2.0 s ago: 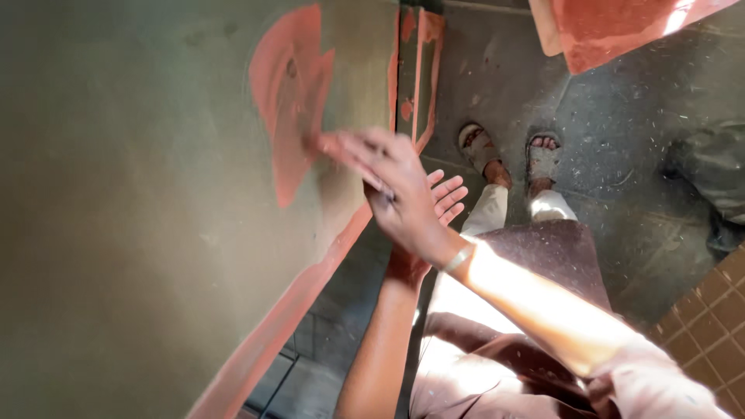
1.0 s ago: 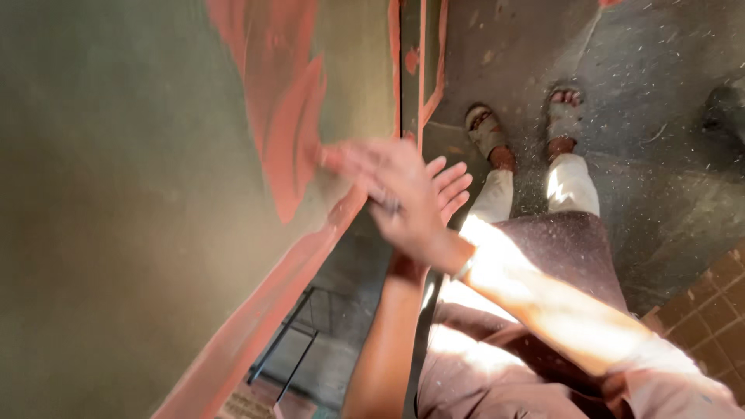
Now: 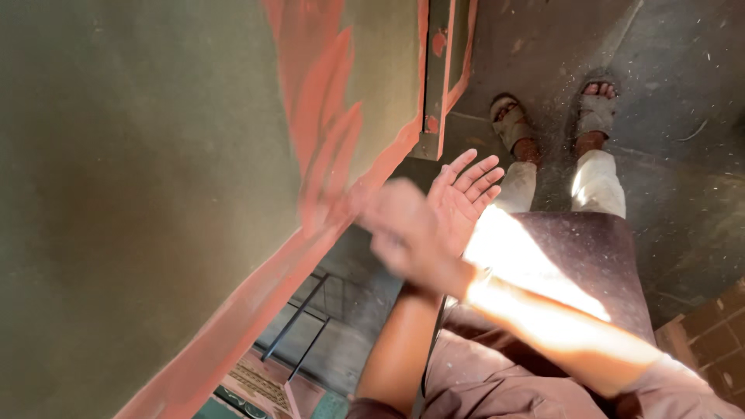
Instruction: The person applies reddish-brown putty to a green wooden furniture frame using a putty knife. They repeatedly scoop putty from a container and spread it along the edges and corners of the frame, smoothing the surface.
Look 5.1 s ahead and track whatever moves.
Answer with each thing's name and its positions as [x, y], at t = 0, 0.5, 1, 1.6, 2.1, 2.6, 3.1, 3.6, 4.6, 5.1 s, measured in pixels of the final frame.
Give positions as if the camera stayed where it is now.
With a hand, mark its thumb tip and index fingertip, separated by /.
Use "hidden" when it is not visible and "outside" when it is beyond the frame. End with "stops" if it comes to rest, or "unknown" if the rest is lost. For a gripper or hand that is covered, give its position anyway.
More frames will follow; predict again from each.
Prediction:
metal putty scraper blade: [365, 212] [335, 232] [415, 172] outside hidden hidden hidden hidden hidden hidden
left hand: [445, 167]/[474, 153] [439, 168]/[465, 153] [435, 173]/[469, 156] [414, 92]/[473, 89] outside unknown
right hand: [377, 230]/[352, 199] [365, 247]/[335, 222] [416, 181]/[394, 163] [437, 38]/[411, 10] unknown

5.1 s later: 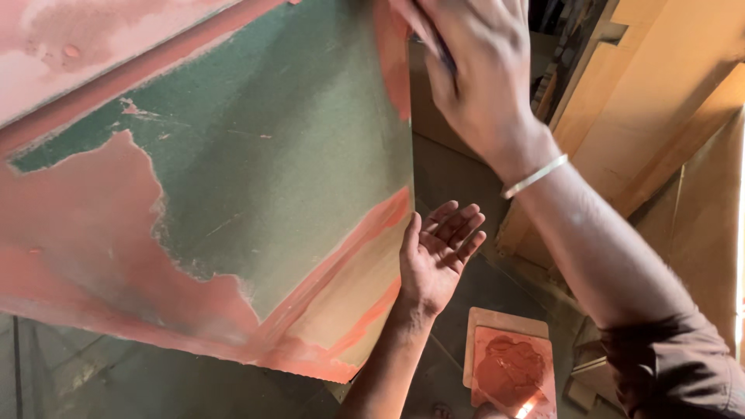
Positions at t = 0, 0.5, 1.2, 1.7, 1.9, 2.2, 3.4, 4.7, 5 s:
metal putty scraper blade: [421, 29] [431, 84] [415, 61] [429, 81] [421, 111] hidden [439, 160] [434, 218] [491, 272]
left hand: [415, 215]/[452, 208] [404, 220]/[441, 213] [409, 232]/[447, 229] [402, 237]/[439, 235] [400, 239]/[435, 236] [405, 243]/[441, 242] [392, 272]/[425, 270] [379, 288]/[409, 288] [410, 305]/[433, 312]
right hand: [434, 53]/[416, 16] [447, 124]/[434, 84] [441, 83]/[426, 55] [435, 107]/[424, 65] [433, 118]/[419, 68] [452, 93]/[431, 50] [422, 193]/[422, 172] [423, 235]/[422, 217] [492, 283]/[492, 264]

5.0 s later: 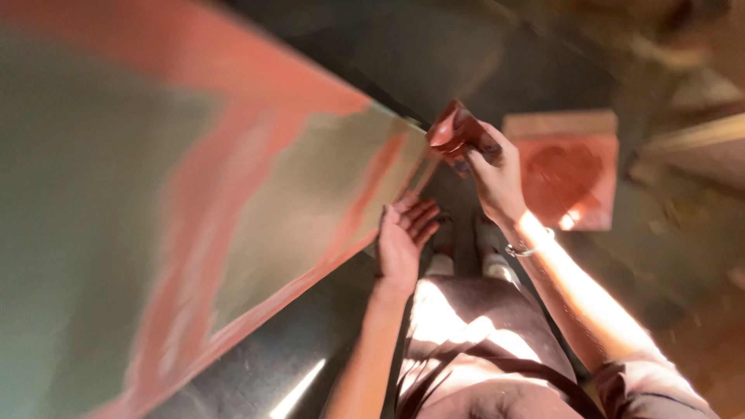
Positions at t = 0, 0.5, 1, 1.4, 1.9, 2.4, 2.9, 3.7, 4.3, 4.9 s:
metal putty scraper blade: [459, 136] [610, 199] [570, 190] [543, 188] [539, 179] [498, 173] [431, 170] [457, 160] [465, 164] [457, 153]
left hand: [385, 209]/[414, 202] [534, 209]/[526, 209] [512, 211]/[501, 211] [500, 210]/[500, 217] [508, 210]/[512, 217] [466, 207]/[478, 207] [433, 194]/[461, 188] [433, 194]/[453, 195] [436, 204]/[455, 205] [437, 206]/[456, 206]
right hand: [463, 149]/[456, 126] [615, 203]/[619, 191] [565, 197]/[565, 187] [539, 195]/[540, 185] [538, 183]/[542, 176] [507, 206]/[503, 184] [436, 186]/[440, 159] [461, 157]/[457, 160] [470, 162]/[464, 163] [467, 158]/[461, 160]

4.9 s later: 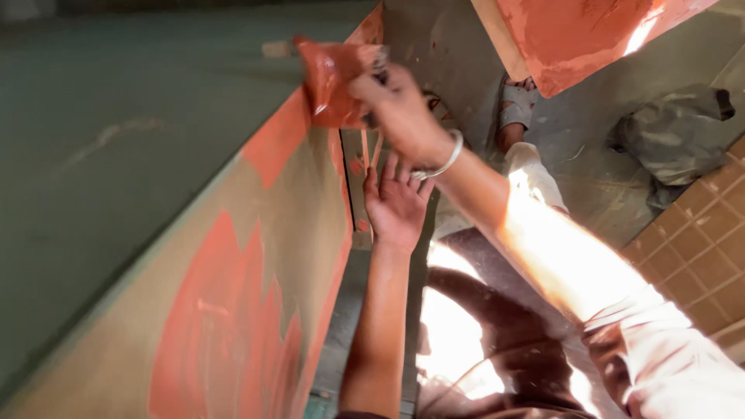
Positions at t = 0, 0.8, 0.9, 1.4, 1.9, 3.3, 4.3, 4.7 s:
metal putty scraper blade: [340, 84] [341, 99] [326, 114] [276, 162] [324, 102] [154, 229] [149, 247] [322, 199]
left hand: [370, 169]/[397, 146] [359, 165]/[391, 136] [358, 168]/[389, 134] [354, 182]/[385, 140] [339, 172]/[375, 141] [325, 167]/[367, 123] [344, 149]/[396, 108] [296, 231]/[357, 206]
right hand: [361, 83]/[355, 88] [344, 86]/[340, 96] [336, 111]/[335, 125] [298, 197]/[287, 150] [327, 98]/[324, 109] [213, 239]/[216, 236] [194, 238]/[196, 245] [350, 177]/[337, 172]

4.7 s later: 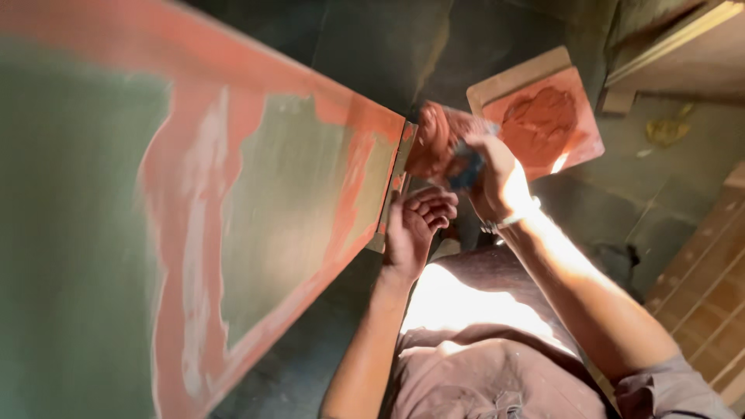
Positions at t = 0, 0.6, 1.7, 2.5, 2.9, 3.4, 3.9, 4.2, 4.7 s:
metal putty scraper blade: [448, 147] [322, 236] [143, 417] outside outside [141, 418] [165, 355] [178, 368] [183, 352]
left hand: [401, 189]/[440, 189] [314, 265]/[318, 250] outside/[82, 404] outside outside outside/[76, 389] [107, 416]/[91, 348] outside/[105, 358] [117, 413]/[110, 338]
right hand: [473, 130]/[461, 135] [360, 245]/[319, 219] unknown

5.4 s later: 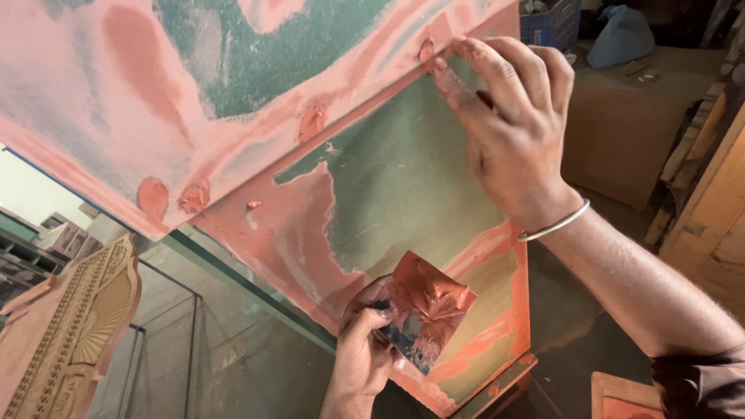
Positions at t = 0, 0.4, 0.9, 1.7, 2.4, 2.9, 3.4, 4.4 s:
metal putty scraper blade: [425, 311] [430, 301] [469, 310] [485, 264] [478, 274] [419, 367] [406, 388] [298, 397]
left hand: [382, 312]/[402, 276] [390, 302]/[407, 269] [433, 301]/[452, 271] [442, 266]/[470, 228] [437, 273]/[466, 236] [392, 367]/[412, 334] [374, 388]/[393, 360] [269, 403]/[286, 365]
right hand: [472, 104]/[440, 63] [468, 141]/[419, 90] [516, 291]/[488, 291] [530, 88]/[498, 31] [521, 73]/[496, 23] [473, 333]/[420, 325] [456, 382]/[414, 368] [319, 302]/[292, 279]

